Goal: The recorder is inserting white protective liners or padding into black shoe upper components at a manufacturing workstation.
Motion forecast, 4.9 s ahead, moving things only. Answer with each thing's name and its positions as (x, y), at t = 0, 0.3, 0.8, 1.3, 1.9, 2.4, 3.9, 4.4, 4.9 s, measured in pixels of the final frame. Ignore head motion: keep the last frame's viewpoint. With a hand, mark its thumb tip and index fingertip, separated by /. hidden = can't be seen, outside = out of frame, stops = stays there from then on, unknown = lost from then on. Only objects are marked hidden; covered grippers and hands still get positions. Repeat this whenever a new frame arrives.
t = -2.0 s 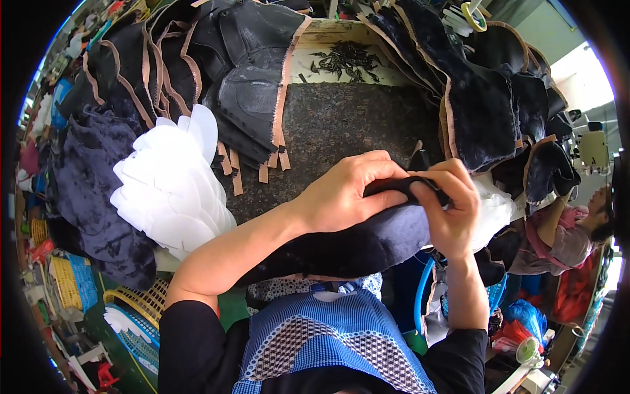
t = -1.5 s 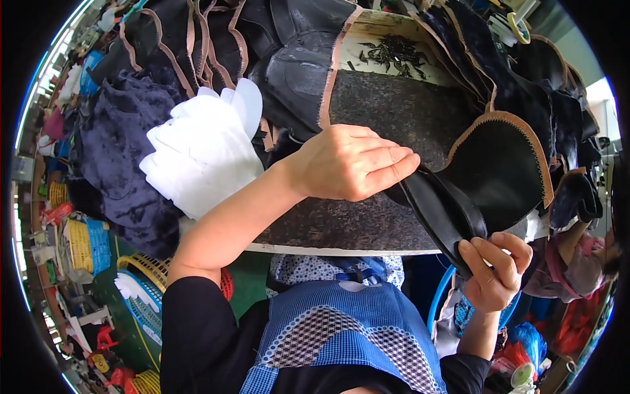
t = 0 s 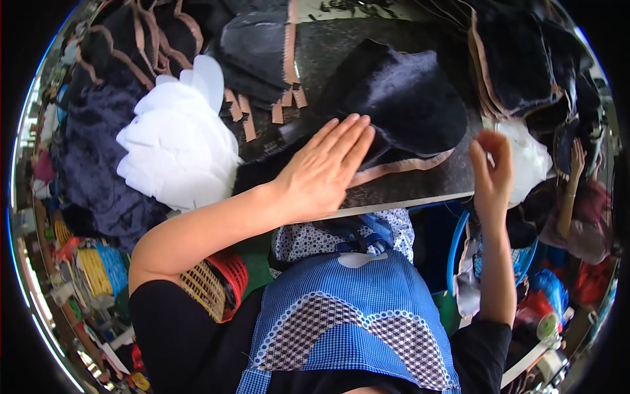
black fur-lined boot upper: (379, 118) (367, 126) (386, 120) (380, 116) (368, 109) (387, 130) (132, 189) (197, 194) (138, 183)
left hand: (340, 182)/(369, 127) (329, 168)/(361, 141) (357, 187)/(382, 144) (382, 202)/(413, 172) (405, 205)/(434, 158) (384, 90)/(381, 75) (188, 76)/outside (170, 156)/(210, 61) (210, 147)/(200, 112)
right hand: (473, 145)/(479, 134) (441, 117)/(458, 83) (437, 90)/(445, 88) (422, 86)/(435, 82) (405, 57)/(409, 41) (433, 171)/(451, 141) (328, 92)/(280, 61) (249, 100)/(268, 62) (280, 145)/(319, 110)

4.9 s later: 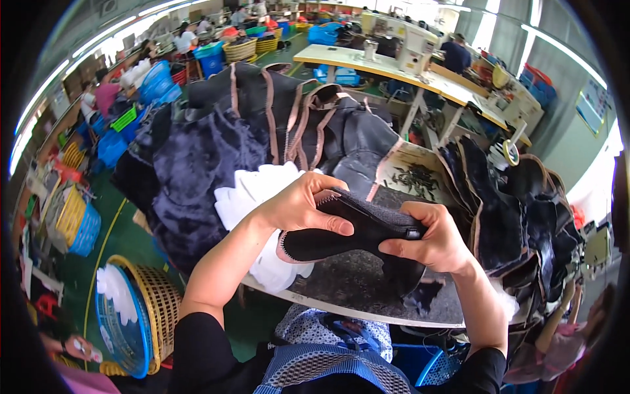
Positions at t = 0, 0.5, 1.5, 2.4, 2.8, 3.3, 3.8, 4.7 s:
black fur-lined boot upper: (364, 229) (382, 236) (421, 221) (490, 208) (492, 219) (489, 226) stops
black leather upper with tan trim: (359, 153) (359, 153) (359, 153) (359, 153) (359, 153) (349, 155) (387, 269) (432, 282)
left hand: (350, 234)/(348, 215) (407, 183)/(415, 183) (397, 234)/(390, 226) (461, 181)/(487, 173) (458, 221)/(479, 195) (352, 145)/(356, 145) (341, 309)/(357, 289) (410, 314)/(435, 295)
right hand: (384, 247)/(400, 241) (411, 204)/(412, 207) (476, 191)/(460, 194) (510, 248)/(510, 232) (522, 266)/(519, 243) (479, 279)/(471, 272) (441, 285)/(441, 266) (469, 330)/(472, 325)

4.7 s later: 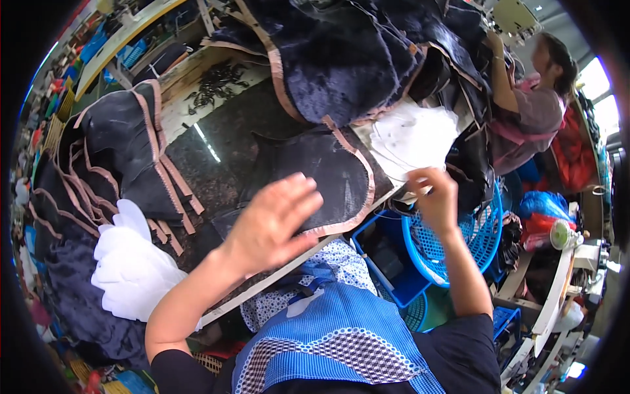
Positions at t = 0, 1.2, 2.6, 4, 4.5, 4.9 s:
black leather upper with tan trim: (305, 187) (283, 186) (264, 205) stops
white toe liner: (411, 143) (410, 141) (341, 186) (323, 208) stops
white notched heel liner: hidden hidden hidden (171, 308) (175, 304) (145, 254)
left hand: (314, 240)/(320, 200) (390, 207)/(387, 164) (326, 197)/(317, 206) (179, 319)/(167, 327) (191, 316)/(167, 316) (188, 315)/(174, 312)
right hand: (412, 183)/(410, 178) (420, 168)/(421, 158) (364, 188)/(364, 198) (229, 234)/(246, 235) (191, 304)/(162, 290) (156, 246)/(157, 251)

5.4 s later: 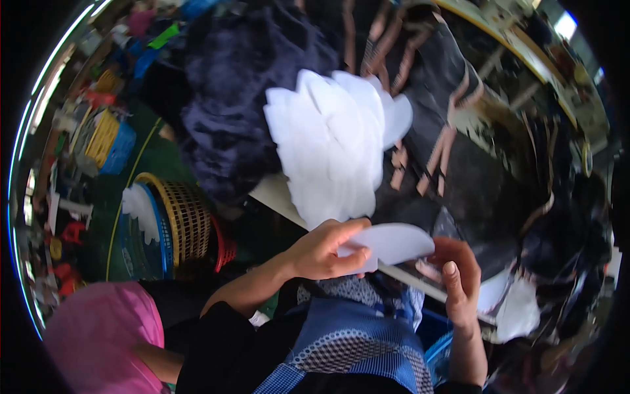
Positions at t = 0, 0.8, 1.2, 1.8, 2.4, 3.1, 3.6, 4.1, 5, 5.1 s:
black leather upper with tan trim: (443, 241) (443, 241) (443, 241) (453, 239) (444, 239) (429, 251) (450, 254) stops
white notched heel liner: (389, 243) (422, 244) (419, 247) (432, 234) (427, 240) (421, 247) stops
navy fur lining: (246, 64) (246, 64) (246, 64) (246, 64) (246, 64) (246, 64) (256, 51) (357, 125) (418, 231) (415, 230)
left hand: (370, 258)/(378, 244) (409, 224)/(392, 228) (389, 244)/(399, 224) (419, 241)/(429, 223) (427, 233)/(428, 226) (377, 206)/(388, 168) (201, 24)/(214, 20) (389, 197)/(411, 161) (443, 246)/(447, 215) (442, 253)/(441, 230)
right hand: (434, 266)/(424, 249) (449, 245)/(440, 256) (447, 256)/(457, 258) (431, 254)/(443, 234) (451, 256)/(443, 234) (445, 269)/(451, 246) (441, 256)/(443, 235) (491, 197)/(504, 185) (494, 303)/(507, 290) (493, 306)/(506, 297)

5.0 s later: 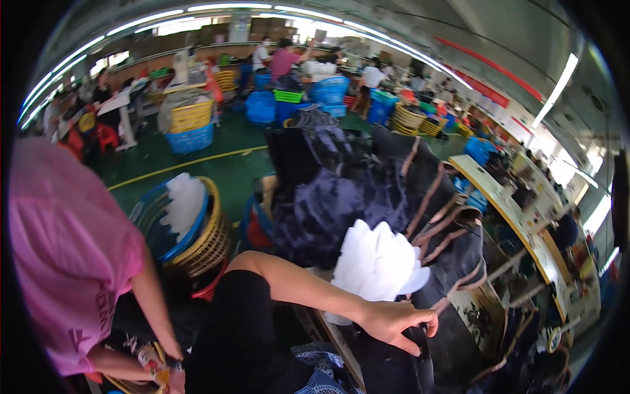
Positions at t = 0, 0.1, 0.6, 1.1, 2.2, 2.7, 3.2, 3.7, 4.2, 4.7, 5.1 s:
black leather upper with tan trim: (408, 377) (408, 377) (408, 377) (408, 377) (399, 354) (395, 354) (394, 350) (390, 362) (394, 375) (389, 377) (421, 356)
navy fur lining: (389, 360) (387, 357) (368, 375) outside (363, 393) outside (359, 391) outside outside outside (414, 365)
left hand: (413, 353)/(423, 337) (412, 354)/(415, 346) (389, 373)/(390, 362) (386, 375)/(389, 368) (388, 342)/(380, 336) (389, 342)/(382, 337) (391, 343)/(385, 337) (389, 357)/(401, 347) (384, 354)/(396, 354) (379, 353)/(388, 361) (421, 332)/(422, 343)
right hand: outside outside outside outside (407, 372)/(412, 376) (410, 370)/(414, 373) (404, 356)/(409, 353) (400, 369)/(410, 362) (411, 385)/(416, 385) (406, 381)/(415, 382) (404, 378)/(427, 368)

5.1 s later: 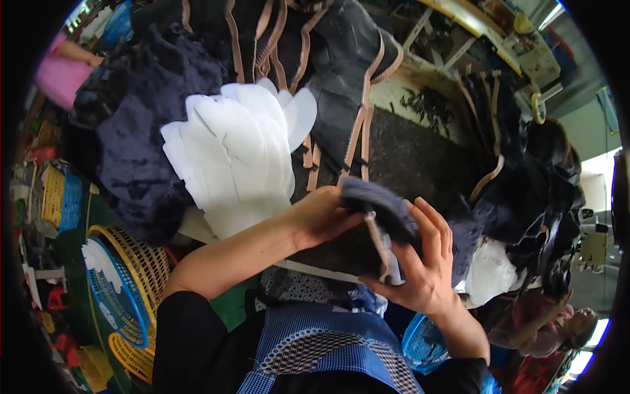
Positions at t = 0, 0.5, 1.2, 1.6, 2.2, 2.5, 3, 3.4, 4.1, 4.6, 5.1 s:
black leather upper with tan trim: (384, 222) (490, 200) (490, 226) (478, 235) (513, 251) (511, 243) (511, 249) (366, 256) (369, 246) (377, 246) (378, 245)
navy fur lining: (389, 207) (453, 242) (441, 258) (436, 269) (458, 282) (459, 273) (451, 279) (382, 245) (364, 260) (368, 263) (374, 264)
left hand: (359, 189)/(375, 195) (451, 195)/(450, 203) (473, 231)/(483, 213) (513, 205)/(503, 199) (521, 247)/(509, 235) (509, 228)/(496, 230) (521, 214)/(523, 204) (372, 119)/(374, 114) (353, 229)/(358, 206) (341, 233)/(350, 231) (336, 239)/(356, 234)
right hand: (381, 275)/(402, 248) (481, 246)/(492, 216) (481, 274)/(484, 251) (476, 277)/(486, 249) (510, 267)/(513, 235) (508, 264)/(518, 235) (486, 279)/(491, 257) (336, 268)/(349, 259) (406, 239)/(410, 225) (405, 231)/(414, 226) (402, 222)/(411, 217)

